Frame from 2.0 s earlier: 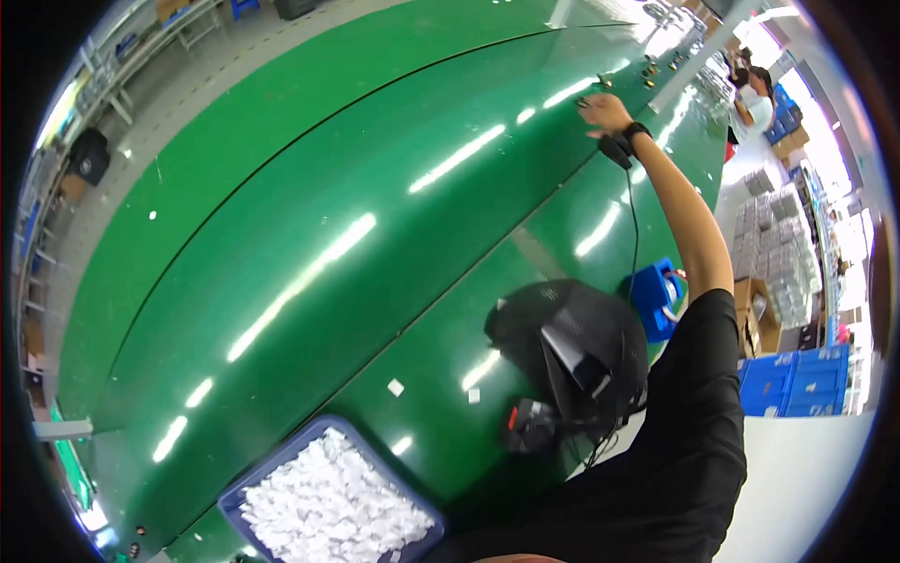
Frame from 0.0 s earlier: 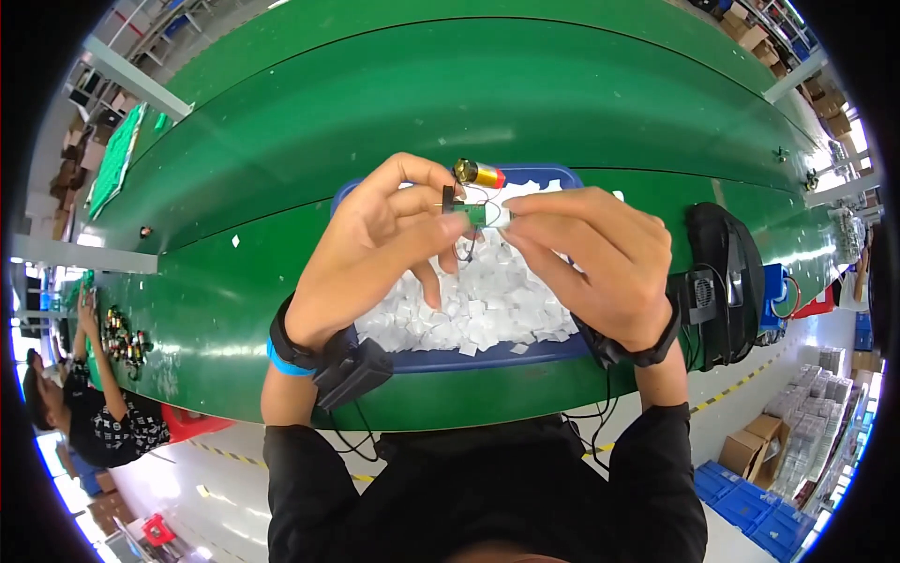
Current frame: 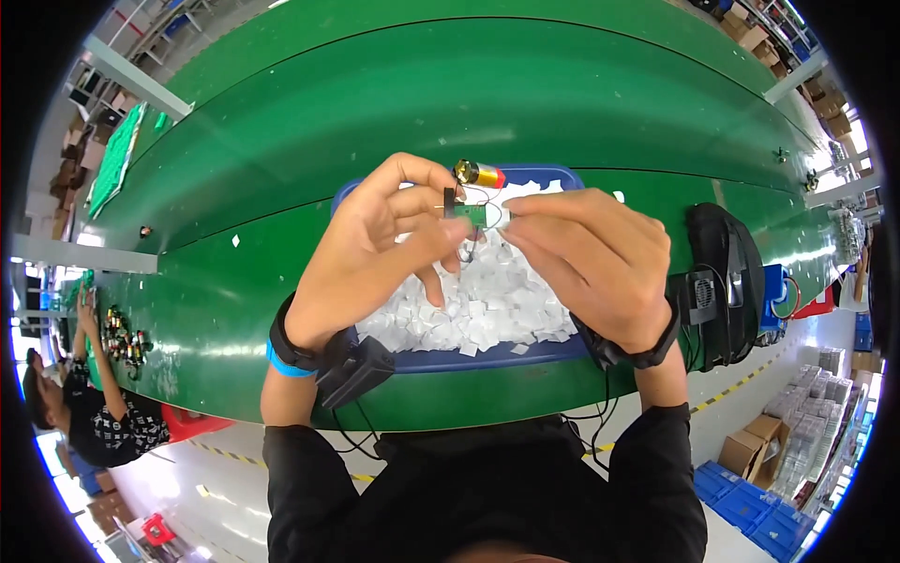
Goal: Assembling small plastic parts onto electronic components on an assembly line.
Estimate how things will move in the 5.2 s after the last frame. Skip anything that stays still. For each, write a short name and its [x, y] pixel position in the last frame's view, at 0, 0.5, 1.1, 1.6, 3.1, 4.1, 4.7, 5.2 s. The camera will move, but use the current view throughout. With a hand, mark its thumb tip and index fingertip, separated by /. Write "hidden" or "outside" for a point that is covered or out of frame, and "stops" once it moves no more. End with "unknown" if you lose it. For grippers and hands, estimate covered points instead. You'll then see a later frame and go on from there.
battery and circuit board module with red tip: [472, 197] [470, 221] [465, 217] [476, 233] [481, 206] [478, 225] [481, 256] [477, 250]
small white adhesive pad: [496, 215] [468, 236] [458, 245] hidden hidden hidden hidden hidden
left hand: [466, 222]/[465, 200] [468, 260]/[461, 216] [454, 217]/[450, 201] [454, 225]/[456, 200] [480, 240]/[465, 190] [475, 254]/[450, 203] [481, 276]/[481, 220] [477, 260]/[488, 239]
right hand: [526, 235]/[527, 224] [511, 241]/[516, 228] [527, 203]/[526, 183] [496, 250]/[496, 212] [525, 235]/[534, 212] [513, 251]/[511, 221] [508, 276]/[514, 243] [504, 278]/[500, 240]

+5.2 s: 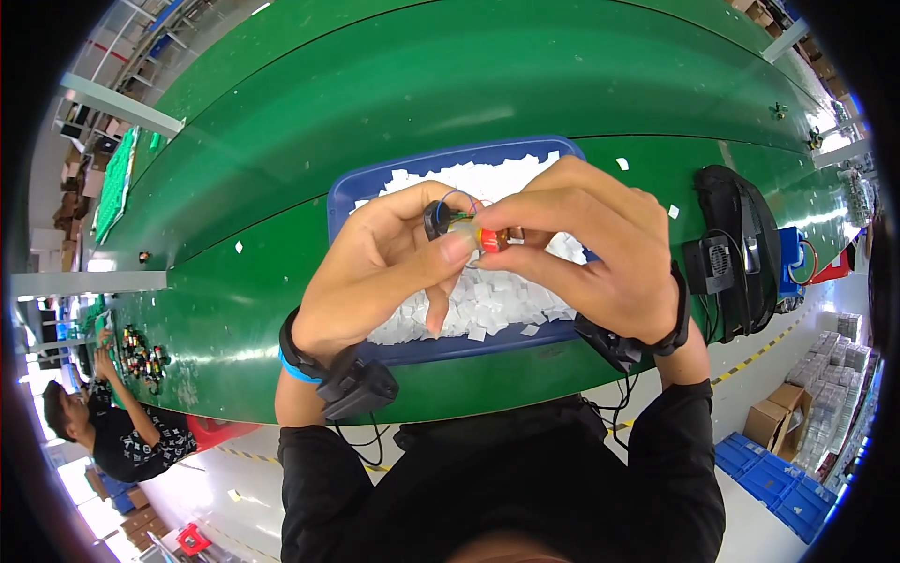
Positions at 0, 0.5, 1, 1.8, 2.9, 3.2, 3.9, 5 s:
left hand: [468, 239]/[481, 217] [470, 250]/[469, 232] [437, 237]/[432, 229] [411, 217]/[408, 205] [431, 224]/[428, 207] [440, 216]/[439, 203] [452, 218]/[451, 203] [463, 224]/[452, 226]
right hand: [501, 257]/[490, 215] [490, 268]/[454, 217] [465, 261]/[474, 236] [448, 242]/[463, 221] [450, 233]/[461, 217] [461, 234]/[474, 211] [477, 226]/[500, 217] [485, 235]/[488, 215]

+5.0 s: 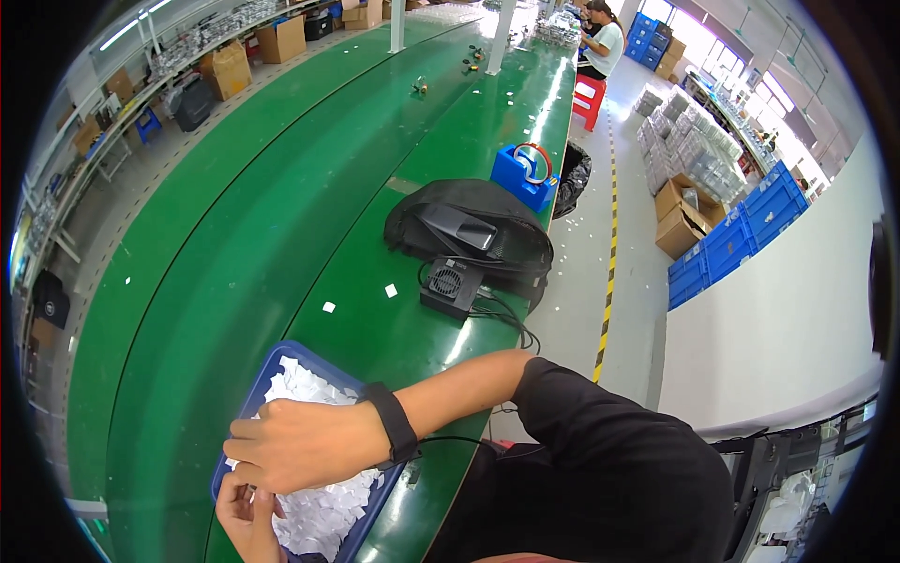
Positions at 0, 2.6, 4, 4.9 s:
battery and circuit board module with red tip: hidden hidden [163, 472] [172, 554]
right hand: [276, 477]/[263, 467] [276, 475]/[271, 462] [272, 488]/[254, 478] [251, 466]/[239, 468]

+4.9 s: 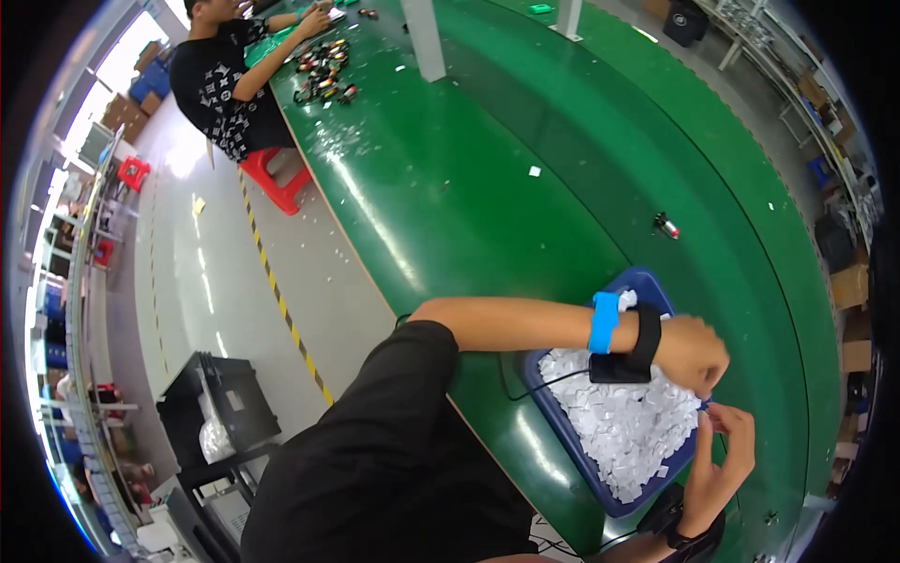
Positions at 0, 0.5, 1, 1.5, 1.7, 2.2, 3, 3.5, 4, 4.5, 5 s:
battery and circuit board module with red tip: hidden hidden hidden hidden hidden hidden [349, 95] [361, 106] [650, 245] [745, 422] [741, 417]
small white adhesive pad: hidden hidden hidden [716, 412] [718, 417] [714, 413] [672, 415] [666, 414] hidden hidden hidden
left hand: [704, 389]/[703, 378] [672, 419]/[677, 404] [637, 434]/[634, 427] [697, 417]/[696, 406] [704, 420]/[704, 411] [707, 402]/[705, 393] [354, 101]/[335, 100] [353, 104]/[343, 98] [608, 196]/[603, 196] [717, 381]/[720, 352] [724, 378]/[719, 355]
right hand: [705, 419]/[712, 412] [692, 422]/[698, 417] [690, 418]/[693, 416] [706, 423]/[714, 416] [705, 427]/[714, 421] [700, 427]/[702, 428] [673, 421]/[684, 419] [670, 423]/[677, 421] [671, 414]/[700, 395] [697, 420]/[730, 415] [688, 422]/[721, 415]

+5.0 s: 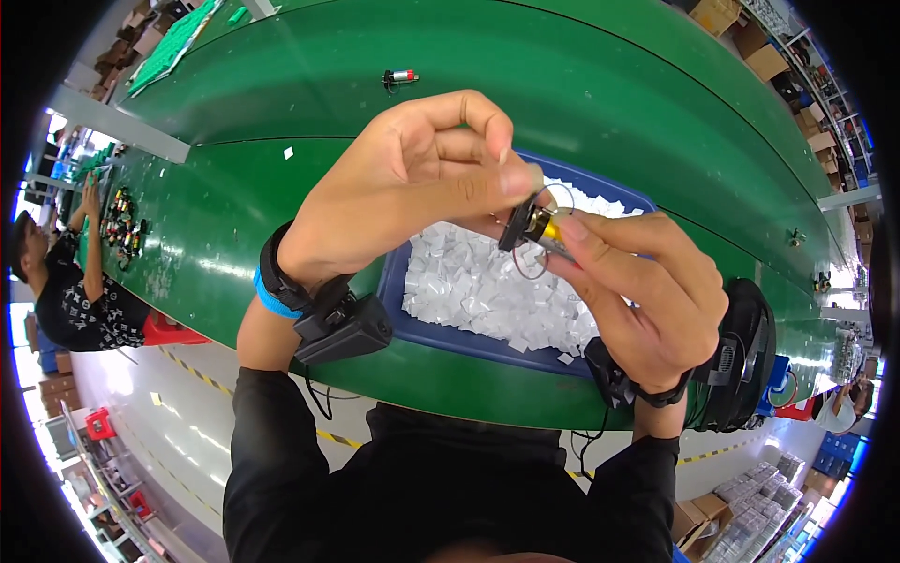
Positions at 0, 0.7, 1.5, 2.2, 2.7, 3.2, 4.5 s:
battery and circuit board module with red tip: [541, 229] [579, 214] [519, 206] [329, 92] [311, 94] [290, 98] [290, 98]
left hand: [526, 179]/[498, 158] [526, 241]/[540, 219] [542, 225]/[542, 201] [329, 82]/[321, 99] [321, 90]/[322, 91] [388, 97]/[399, 104] [400, 105]/[409, 112]
right hand: [555, 260]/[574, 226] [560, 258]/[588, 197] [563, 235]/[572, 208] [578, 245]/[587, 205] [574, 252]/[576, 229] [606, 447]/[639, 424] [573, 451]/[635, 416]

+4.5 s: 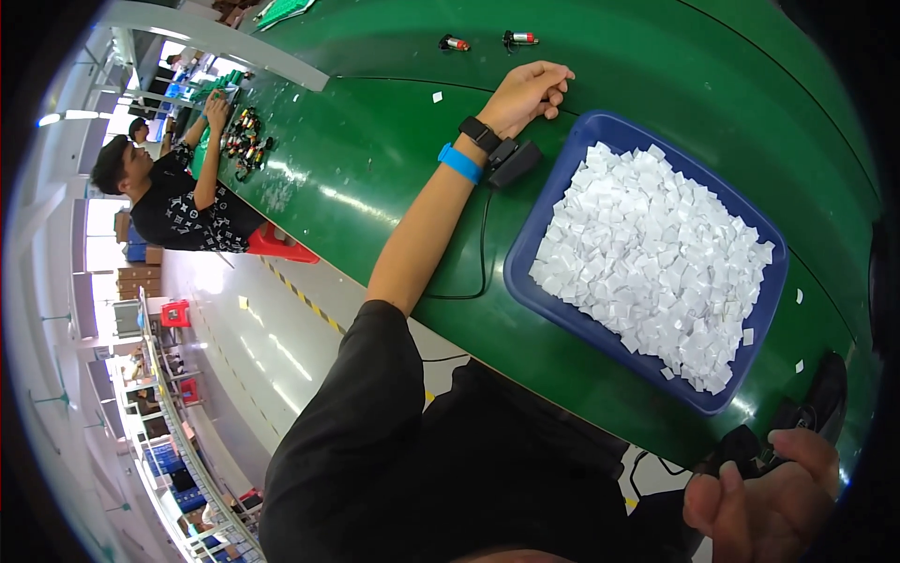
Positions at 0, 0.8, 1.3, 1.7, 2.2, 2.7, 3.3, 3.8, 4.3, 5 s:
battery and circuit board module with red tip: hidden hidden hidden hidden hidden hidden hidden hidden [815, 294] [773, 221]
left hand: [565, 72]/[572, 81] [573, 71]/[580, 80] [570, 72]/[578, 81] [544, 71]/[554, 76] [543, 67]/[551, 71] [536, 72]/[541, 78] [536, 87]/[539, 93] [581, 79]/[579, 78] [709, 232]/[742, 207] [748, 215]/[746, 191]
right hand: [666, 469]/[730, 454] [643, 471]/[695, 463] [630, 462]/[686, 456] [635, 369]/[671, 367] [642, 334]/[676, 357] [828, 163]/[829, 163] unknown

